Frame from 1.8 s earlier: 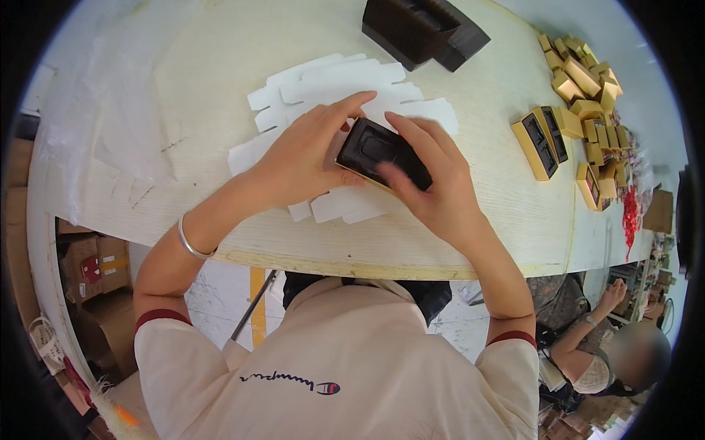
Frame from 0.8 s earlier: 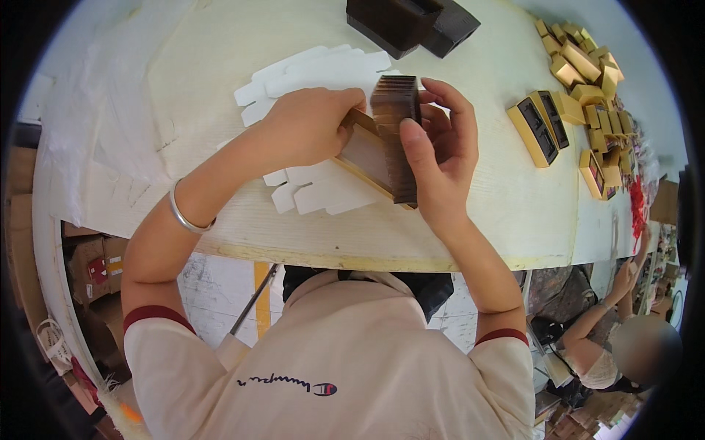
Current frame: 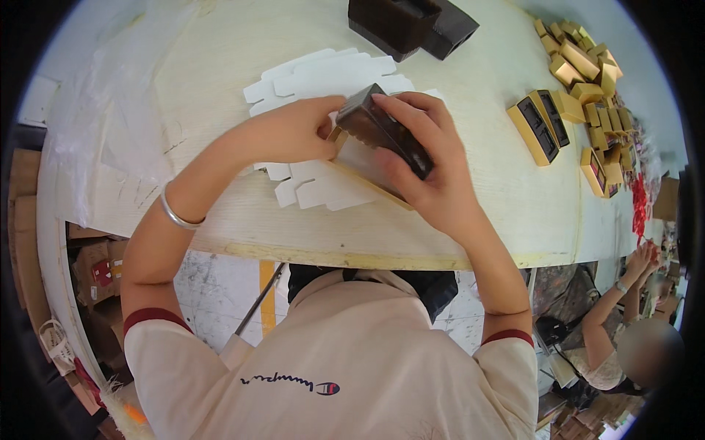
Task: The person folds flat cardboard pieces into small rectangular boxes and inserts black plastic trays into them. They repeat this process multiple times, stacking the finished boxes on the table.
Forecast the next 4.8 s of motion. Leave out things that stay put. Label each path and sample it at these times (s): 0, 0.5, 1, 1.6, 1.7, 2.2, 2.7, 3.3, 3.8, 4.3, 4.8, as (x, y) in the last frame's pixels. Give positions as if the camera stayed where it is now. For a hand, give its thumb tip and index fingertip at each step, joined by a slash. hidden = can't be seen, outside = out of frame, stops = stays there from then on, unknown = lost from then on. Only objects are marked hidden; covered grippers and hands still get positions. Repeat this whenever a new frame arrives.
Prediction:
gold cardboard box: (369, 165) (376, 168) (395, 155) (383, 146) (381, 138) (519, 152) (520, 163) stops
black plastic tray: (384, 130) (379, 161) (398, 148) (385, 136) (384, 130) (526, 148) (527, 158) stops
gold cardboard box: hidden hidden hidden hidden hidden (334, 148) (329, 159) (345, 167) (341, 162) (335, 124) (331, 172)
left hand: (335, 154)/(348, 119) (363, 188)/(387, 118) (381, 180)/(394, 110) (384, 153)/(394, 112) (383, 147)/(388, 106) (345, 210)/(340, 159) (322, 206)/(322, 176) (332, 178)/(324, 162) (333, 181)/(325, 168) (336, 143)/(321, 116) (304, 142)/(312, 115)
right hand: (379, 161)/(376, 105) (376, 182)/(366, 145) (420, 179)/(411, 152) (380, 197)/(402, 153) (381, 186)/(403, 141) (486, 185)/(508, 147) (394, 191)/(387, 174) (383, 175)/(386, 165) (386, 185)/(381, 175) (362, 135)/(379, 135) (407, 215)/(403, 194)

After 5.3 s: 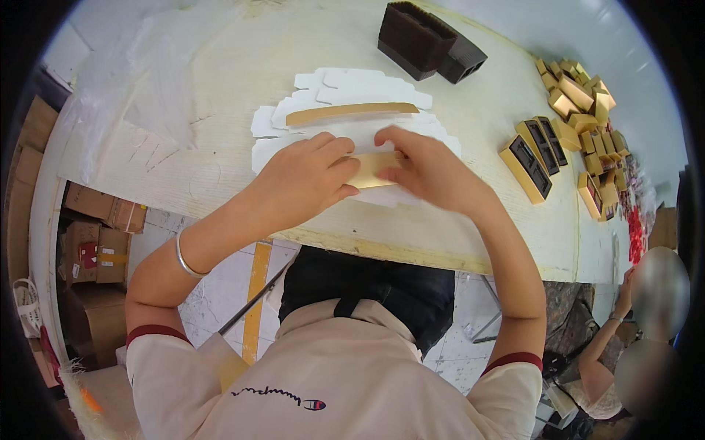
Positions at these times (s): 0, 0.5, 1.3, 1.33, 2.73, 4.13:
gold cardboard box: (355, 141) (357, 132) (354, 174) (355, 176) (365, 154) (354, 143)
left hand: (351, 192)/(354, 171) (335, 155)/(344, 147) (336, 178)/(351, 155) (339, 183)/(350, 161) (370, 174)/(359, 158) (361, 192)/(370, 173)
right hand: (384, 172)/(382, 152) (382, 152)/(380, 149) (382, 201)/(381, 181) (382, 206)/(384, 186) (382, 181)/(391, 155) (394, 189)/(395, 180)

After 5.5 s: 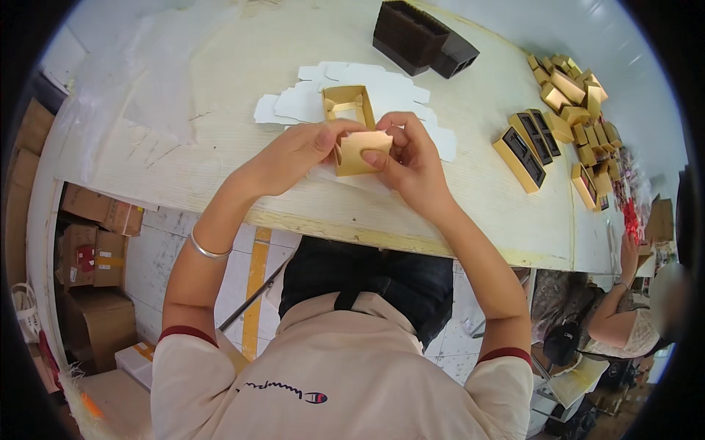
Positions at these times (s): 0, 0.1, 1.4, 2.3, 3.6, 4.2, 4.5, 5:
gold cardboard box: (355, 130) (353, 128) (355, 134) (363, 129) (378, 173) (361, 165) (359, 163) (378, 160)
black plastic tray: hidden hidden hidden (408, 15) (378, 154) (370, 152) (368, 151) (389, 147)
left hand: (354, 158)/(359, 145) (354, 154)/(359, 134) (351, 171)/(342, 161) (340, 165)/(327, 112) (338, 190)/(362, 137) (347, 175)/(365, 122) (344, 172)/(362, 121) (336, 164)/(352, 99)
right hand: (364, 166)/(370, 137) (362, 157)/(370, 133) (358, 100)/(355, 102) (421, 42)/(429, 38) (432, 181)/(429, 139) (403, 174)/(395, 159) (387, 217)/(389, 153) (389, 185)/(398, 141)

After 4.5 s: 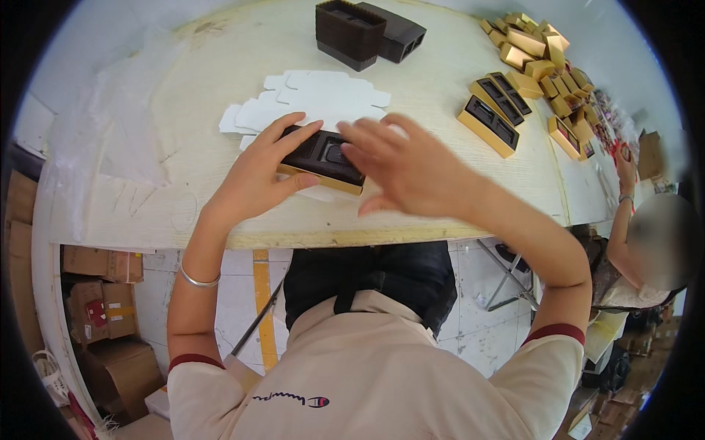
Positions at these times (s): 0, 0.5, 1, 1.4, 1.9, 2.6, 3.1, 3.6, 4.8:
gold cardboard box: (322, 168) (335, 162) (497, 100) stops
black plastic tray: (325, 155) (343, 147) (503, 94) stops
gold cardboard box: hidden hidden (336, 151) (333, 163) (331, 146) (328, 131) (325, 106) (330, 155) (320, 149)
left hand: (314, 179)/(320, 126) (304, 173)/(306, 107) (325, 196)/(310, 142) (315, 218)/(314, 172) (316, 154)/(310, 145) (321, 134)/(310, 137) (283, 102)/(299, 102) (330, 148)/(316, 129) (280, 146)/(279, 139)
right hand: (362, 215)/(352, 152) (359, 183)/(358, 138) (506, 119)/(515, 97) (378, 207)/(374, 170) (368, 155)/(369, 148) (349, 145)/(359, 141) (335, 186)/(326, 138) (354, 184)/(357, 176) (330, 178)/(326, 170)

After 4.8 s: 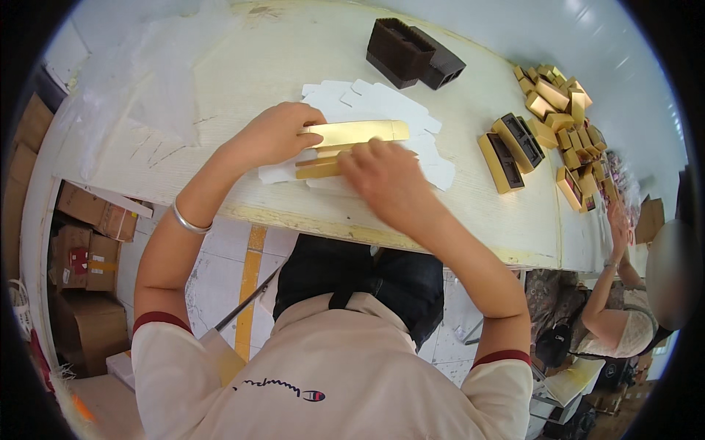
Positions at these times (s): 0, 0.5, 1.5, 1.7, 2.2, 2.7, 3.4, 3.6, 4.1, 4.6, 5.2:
gold cardboard box: (350, 151) (353, 160) (350, 150) (352, 148) (349, 147) (364, 125) (355, 145) (353, 139) (347, 146) (349, 142) (349, 140)
left hand: (317, 138)/(316, 132) (331, 198)/(345, 180) (352, 186)/(339, 179) (344, 169)/(337, 173) (352, 174)/(346, 174) (319, 138)/(333, 116) (340, 194)/(335, 176) (351, 182)/(349, 174) (347, 186)/(344, 187) (347, 167)/(348, 141) (342, 181)/(335, 172)
right hand: (357, 178)/(355, 170) (380, 201)/(369, 185) (368, 218)/(349, 181) (360, 187)/(365, 143) (361, 189)/(363, 177) (411, 146)/(415, 144) (393, 183)/(380, 172) (369, 180)/(376, 175) (376, 209)/(367, 189) (364, 175)/(367, 164) (361, 185)/(360, 180)

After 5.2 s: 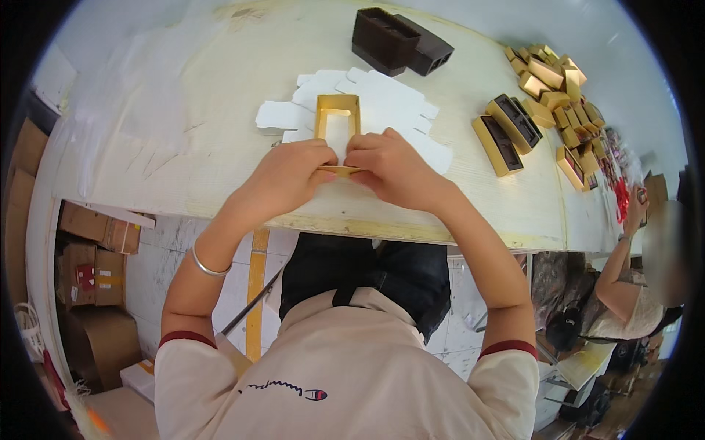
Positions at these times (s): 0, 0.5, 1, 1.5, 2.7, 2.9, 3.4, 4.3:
gold cardboard box: (338, 134) (364, 123) (368, 119) (349, 160) (364, 168) (363, 168) (369, 164) (498, 142)
black plastic tray: hidden (391, 24) (382, 22) (394, 137) (366, 156) (366, 157) (372, 153) (503, 136)
left hand: (334, 177)/(325, 168) (336, 184)/(332, 130) (354, 168)/(343, 111) (313, 188)/(327, 128) (351, 193)/(368, 131) (351, 195)/(372, 132) (362, 190)/(372, 128) (352, 205)/(353, 148)
right hand: (353, 178)/(351, 173) (415, 45)/(415, 31) (396, 41)/(401, 35) (452, 147)/(454, 134) (401, 174)/(379, 147) (398, 178)/(378, 156) (376, 219)/(378, 159) (408, 206)/(416, 162)

